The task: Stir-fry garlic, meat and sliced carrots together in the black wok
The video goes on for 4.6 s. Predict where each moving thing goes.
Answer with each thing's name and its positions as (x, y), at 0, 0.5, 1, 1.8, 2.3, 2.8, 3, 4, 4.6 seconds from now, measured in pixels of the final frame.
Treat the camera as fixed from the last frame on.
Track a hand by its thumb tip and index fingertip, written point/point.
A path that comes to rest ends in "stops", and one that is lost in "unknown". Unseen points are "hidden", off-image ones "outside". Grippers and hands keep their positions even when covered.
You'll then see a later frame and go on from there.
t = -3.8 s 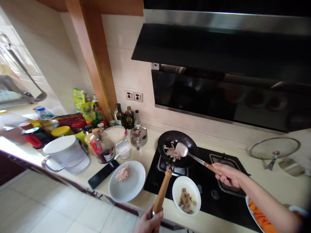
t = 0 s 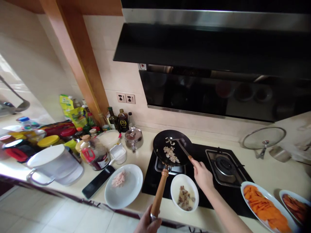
metal spatula with wooden handle: (186, 152) (189, 159) (186, 156) (187, 164) (189, 155) (185, 161) (191, 157) (189, 156) (192, 158)
meat and garlic pieces: (171, 153) (173, 151) (171, 145) (170, 154) (170, 150) (170, 154) (171, 156) (172, 155) (172, 151)
right hand: (199, 169)/(193, 161) (211, 181)/(201, 170) (202, 174)/(195, 165) (207, 178)/(196, 169) (203, 168)/(196, 160) (201, 171)/(191, 163) (213, 175)/(202, 167) (208, 175)/(199, 166) (207, 173)/(198, 164)

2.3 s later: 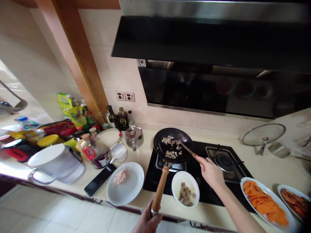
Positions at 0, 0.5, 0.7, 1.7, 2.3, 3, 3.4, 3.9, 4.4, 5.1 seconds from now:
metal spatula with wooden handle: (189, 151) (185, 157) (191, 153) (189, 152) (192, 154) (197, 154) (184, 148) (190, 154) (190, 157) (188, 153)
left hand: (164, 210)/(161, 204) (164, 209)/(161, 203) (164, 209)/(161, 203) (165, 209)/(161, 203) (164, 209)/(161, 203) (164, 208)/(160, 202) (164, 209)/(161, 203) (164, 209)/(161, 203) (165, 209)/(161, 202) (161, 208)/(157, 200)
right hand: (203, 164)/(196, 156) (201, 166)/(192, 159) (213, 170)/(203, 162) (208, 170)/(199, 161) (207, 168)/(198, 159) (220, 171)/(207, 162) (200, 162)/(192, 154) (211, 167)/(200, 160) (206, 165)/(195, 157) (207, 169)/(195, 160)

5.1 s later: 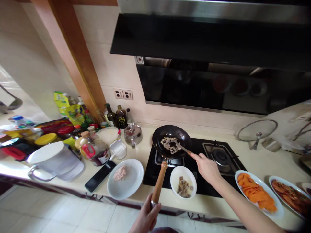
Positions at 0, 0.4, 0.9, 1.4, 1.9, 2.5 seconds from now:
right hand: (205, 165)/(194, 157) (210, 163)/(200, 156) (199, 160)/(189, 153) (202, 161)/(193, 154) (206, 166)/(194, 158) (206, 163)/(196, 155)

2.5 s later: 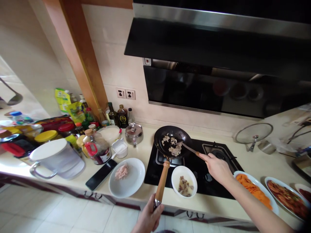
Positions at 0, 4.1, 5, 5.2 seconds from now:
left hand: (164, 203)/(161, 196) outside (12, 109)/(18, 109) (4, 111)/(7, 112)
right hand: (207, 161)/(197, 154) (19, 116)/(25, 115) (10, 112)/(9, 113) (8, 112)/(7, 113)

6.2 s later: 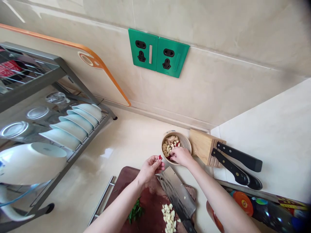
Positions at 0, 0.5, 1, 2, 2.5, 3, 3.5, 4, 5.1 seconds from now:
bunch of red chili peppers: (165, 157) (171, 157) (169, 162) (162, 168) (152, 190) outside (106, 229) (106, 229) outside
cleaver with black handle: (178, 195) (178, 195) (178, 195) (178, 195) (178, 195) (178, 195) (182, 194) (190, 205) (153, 213)
left hand: (164, 159)/(162, 161) (168, 161)/(164, 162) (172, 165)/(169, 162) (161, 175)/(160, 172) (156, 198)/(156, 192) outside (109, 230)/(111, 228) outside/(111, 224) outside
right hand: (172, 157)/(171, 157) (175, 154)/(175, 155) (170, 161)/(172, 165) (170, 163)/(170, 163) (156, 192)/(157, 190) outside (191, 231)/(193, 216) outside outside/(166, 232)

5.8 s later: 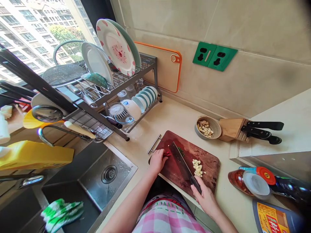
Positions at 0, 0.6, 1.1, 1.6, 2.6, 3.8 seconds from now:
cleaver with black handle: (183, 162) (177, 159) (171, 153) (167, 152) (186, 170) (178, 167)
left hand: (168, 155)/(166, 154) (168, 156)/(169, 156) (167, 157)/(167, 154) (167, 157)/(167, 157) (166, 153)/(164, 146) (169, 153)/(168, 150)
right hand: (192, 184)/(191, 177) (188, 177)/(185, 172) (180, 167)/(180, 163) (177, 168)/(177, 165) (194, 190)/(194, 182) (184, 182)/(184, 176)

